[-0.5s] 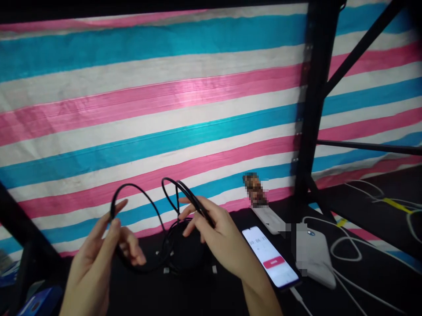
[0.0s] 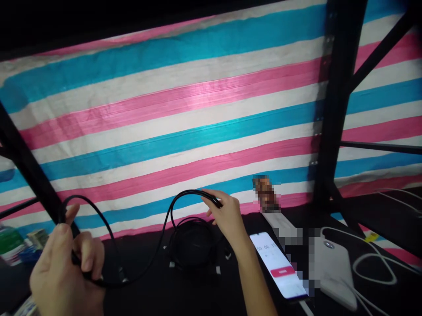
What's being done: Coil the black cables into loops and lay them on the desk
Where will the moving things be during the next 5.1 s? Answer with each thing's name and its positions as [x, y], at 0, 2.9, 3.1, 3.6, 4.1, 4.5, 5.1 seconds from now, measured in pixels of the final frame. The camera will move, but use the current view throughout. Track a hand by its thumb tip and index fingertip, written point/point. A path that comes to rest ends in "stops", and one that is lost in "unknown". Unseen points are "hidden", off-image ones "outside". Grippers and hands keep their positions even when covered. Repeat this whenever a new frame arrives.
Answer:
black cable: [150, 244] [131, 236] [135, 236] [158, 222] [175, 217] [173, 220] [175, 234]
left hand: [75, 220]/[85, 206] [93, 218]/[84, 213] [96, 217]/[86, 207] [132, 216]/[133, 195] [146, 216]/[154, 195] [146, 225]/[169, 219] [170, 229]/[178, 213]
right hand: [204, 197]/[200, 191] [186, 197]/[178, 198] [185, 203]/[184, 202] [183, 213]/[185, 203] unknown

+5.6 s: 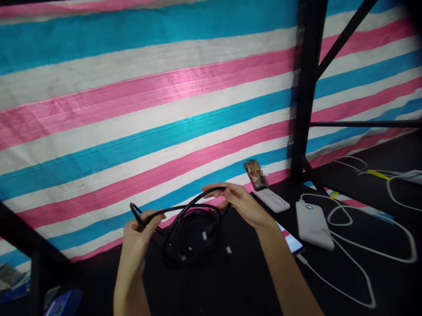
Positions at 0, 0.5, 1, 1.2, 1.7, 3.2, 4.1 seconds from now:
black cable: [183, 219] [173, 218] [168, 224] [179, 221] [182, 222] [183, 189] [182, 206]
left hand: [163, 214]/[162, 216] [131, 220]/[134, 209] [169, 220]/[173, 209] [197, 233]/[199, 240] [201, 248]/[192, 228] [169, 195]/[182, 202] [168, 202]/[161, 226]
right hand: [222, 188]/[210, 191] [236, 175]/[227, 181] [200, 196]/[192, 204] [193, 197]/[179, 203] [191, 207]/[180, 202] [230, 180]/[226, 206] [201, 186]/[203, 194]

